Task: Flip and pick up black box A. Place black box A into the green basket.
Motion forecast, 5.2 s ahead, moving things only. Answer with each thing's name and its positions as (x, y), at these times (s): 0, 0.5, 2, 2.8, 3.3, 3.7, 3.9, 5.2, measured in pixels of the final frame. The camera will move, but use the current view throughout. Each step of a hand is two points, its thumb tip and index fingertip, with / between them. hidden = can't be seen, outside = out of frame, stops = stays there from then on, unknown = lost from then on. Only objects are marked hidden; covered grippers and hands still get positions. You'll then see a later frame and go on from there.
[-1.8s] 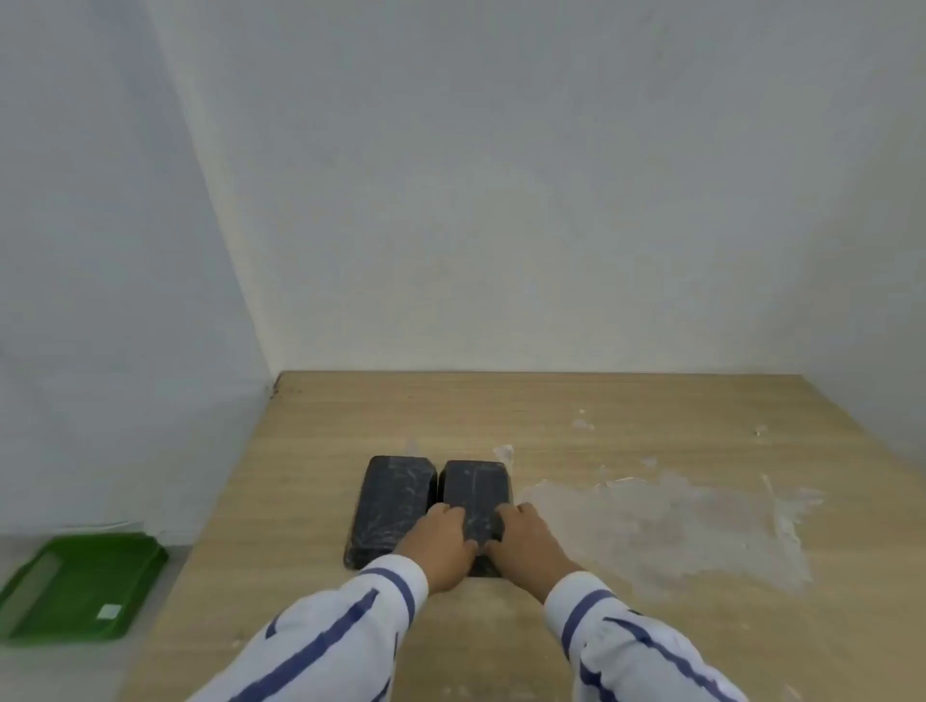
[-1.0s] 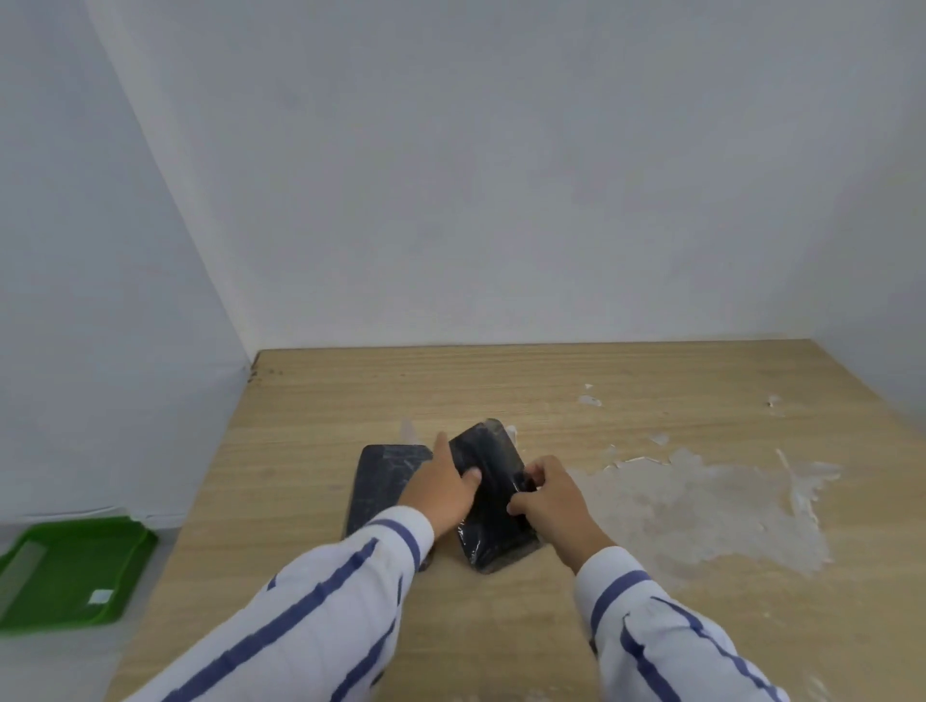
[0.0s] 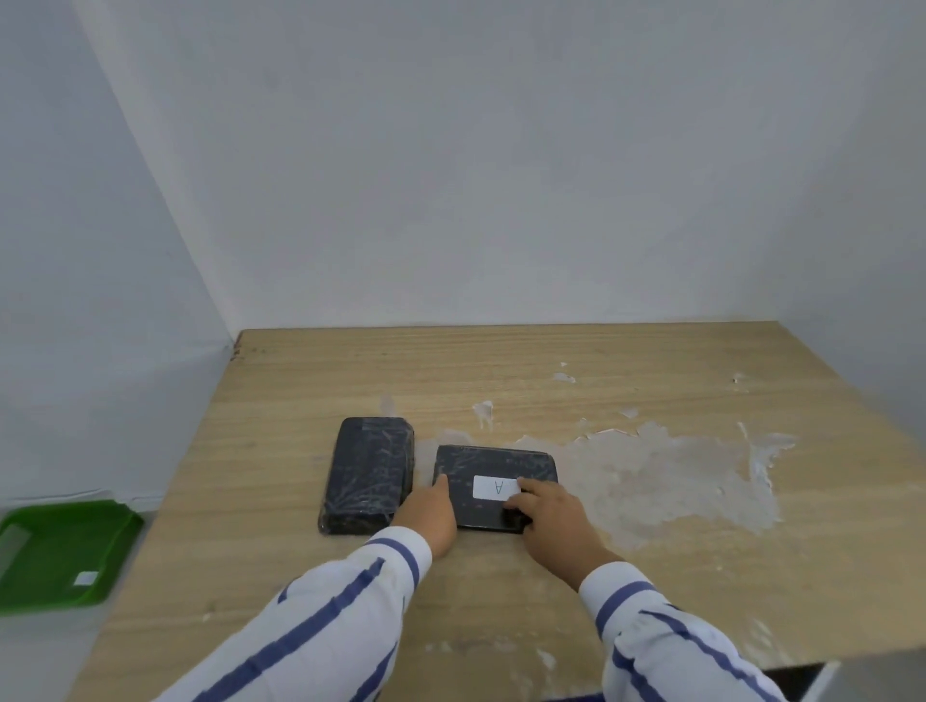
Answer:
black box labeled A: (495, 488) (480, 505) (491, 494) (391, 477) (115, 520) outside outside outside
left hand: (435, 509)/(441, 461) (458, 498)/(438, 455) (433, 481)/(419, 450) (287, 470)/(287, 452) outside outside outside outside
right hand: (528, 519)/(502, 500) (484, 512)/(479, 498) (539, 467)/(548, 484) (446, 440)/(457, 460) (181, 478)/(206, 496) outside outside outside

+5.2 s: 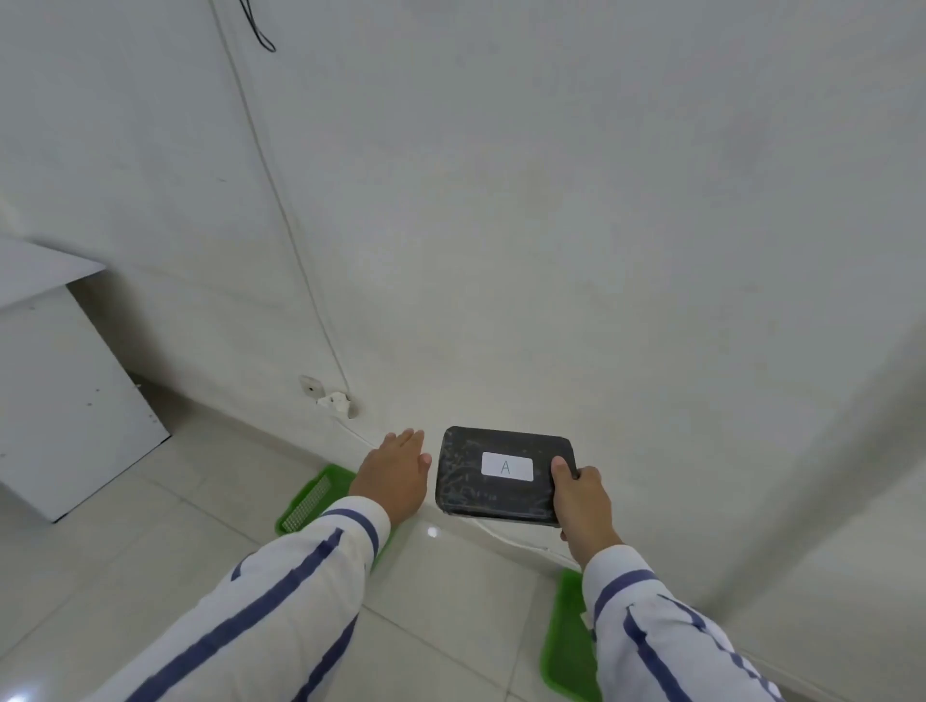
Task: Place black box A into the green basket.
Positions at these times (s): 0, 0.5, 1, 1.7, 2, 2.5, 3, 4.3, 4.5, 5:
black box labeled A: (505, 475) (396, 396) (315, 400) (315, 466) (327, 499) (334, 511) stops
left hand: (425, 451)/(421, 428) (337, 378)/(342, 372) (285, 371)/(298, 367) (287, 448)/(296, 441) (304, 482)/(312, 477) (302, 497)/(313, 475) (301, 498)/(312, 475) (306, 497)/(311, 474) (308, 491)/(315, 472) (284, 396)/(294, 382)
right hand: (560, 459)/(563, 478) (435, 380)/(441, 396) (350, 398)/(352, 413) (340, 468)/(341, 479) (348, 501)/(351, 511) (354, 513)/(359, 522) (343, 518)/(352, 517) (337, 521)/(362, 515) (330, 507)/(349, 501) (301, 409)/(320, 392)

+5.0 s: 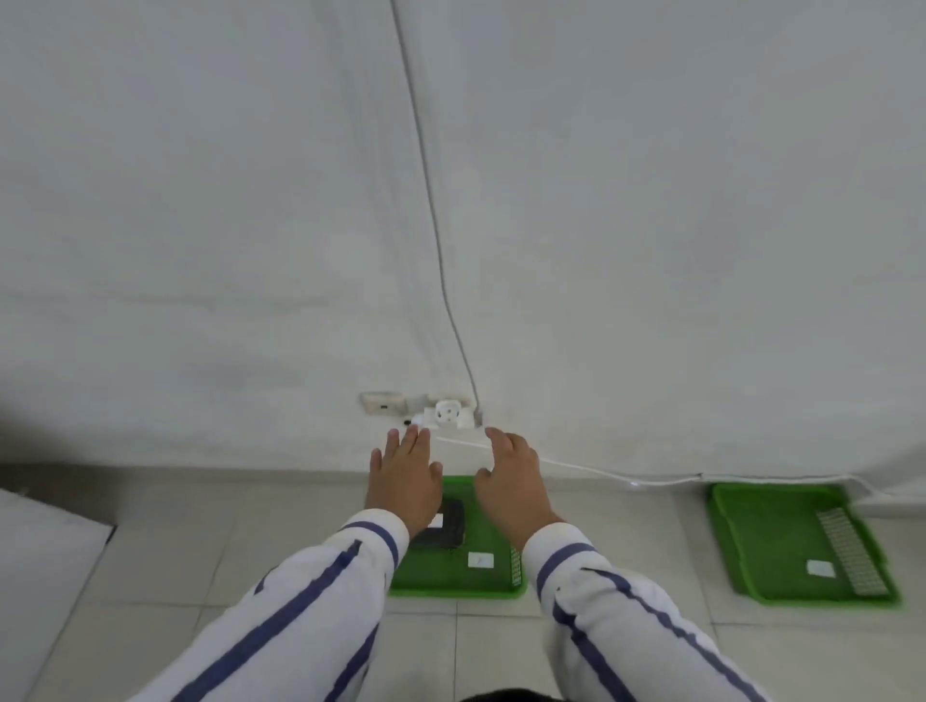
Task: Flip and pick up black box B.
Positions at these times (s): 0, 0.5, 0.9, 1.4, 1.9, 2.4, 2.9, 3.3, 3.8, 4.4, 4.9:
left hand: (433, 455)/(421, 421) (502, 399)/(475, 330) (808, 622)/(712, 447) outside outside outside outside outside outside outside outside
right hand: (488, 468)/(489, 426) (586, 418)/(577, 339) outside/(908, 496) outside outside outside outside outside outside outside outside

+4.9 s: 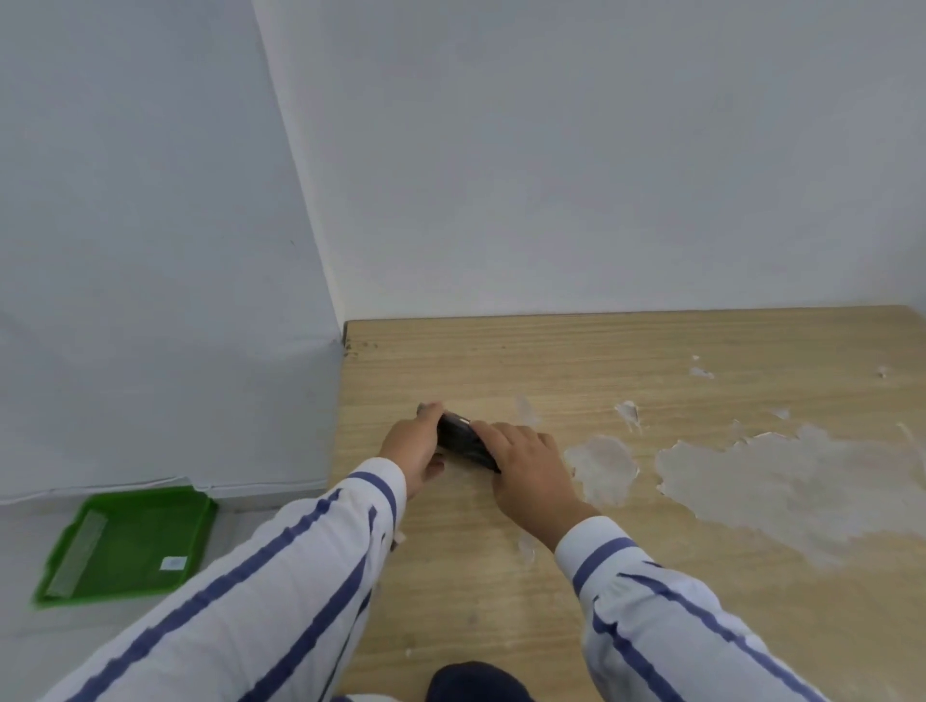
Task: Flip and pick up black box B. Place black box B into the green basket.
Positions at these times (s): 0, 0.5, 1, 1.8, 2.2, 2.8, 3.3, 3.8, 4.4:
black box labeled B: (464, 440) (472, 450) (450, 501) (465, 476) (463, 474) (437, 466) (305, 502) outside outside
left hand: (440, 402)/(444, 426) (411, 463)/(408, 449) (432, 459)/(450, 441) (406, 455)/(410, 448) (403, 457)/(408, 454) (363, 443)/(354, 432) (189, 502)/(194, 483) outside outside
right hand: (500, 467)/(473, 419) (490, 503)/(483, 460) (464, 482)/(450, 444) (500, 461)/(524, 459) (509, 443)/(521, 453) (489, 435)/(495, 444) (351, 469)/(363, 478) (3, 558)/(44, 558) outside

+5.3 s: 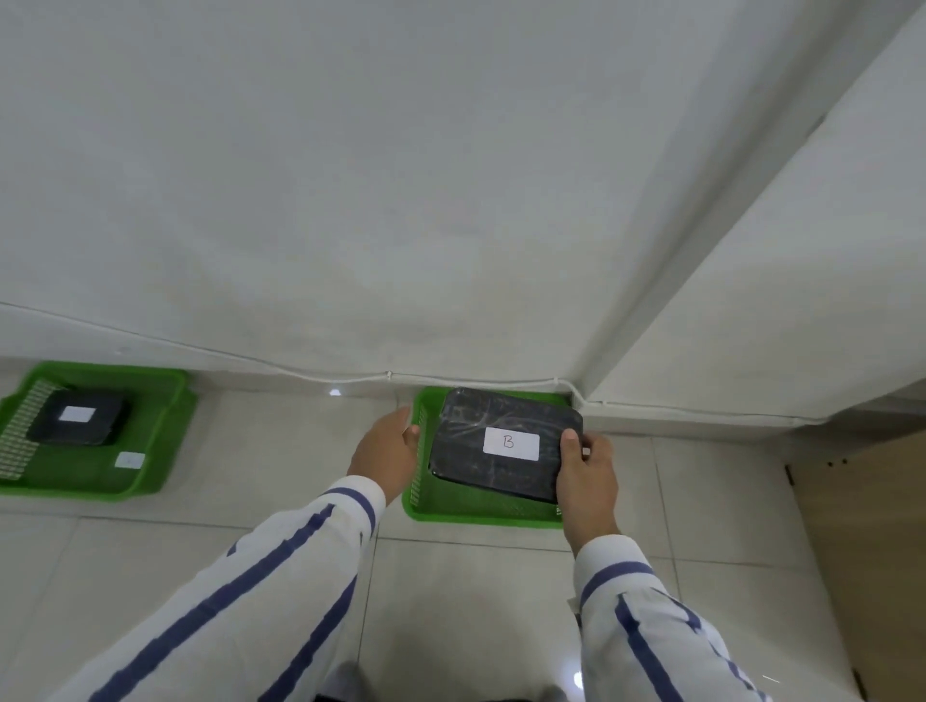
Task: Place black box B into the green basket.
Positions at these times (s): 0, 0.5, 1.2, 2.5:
black box labeled B: (505, 446) (477, 454) (468, 455) (461, 442)
left hand: (411, 423)/(413, 412) (417, 443)/(421, 429) (421, 448)/(415, 414) (425, 446)/(417, 417)
right hand: (572, 430)/(572, 439) (516, 444)/(523, 447) (499, 441)/(508, 442) (461, 485)/(455, 453)

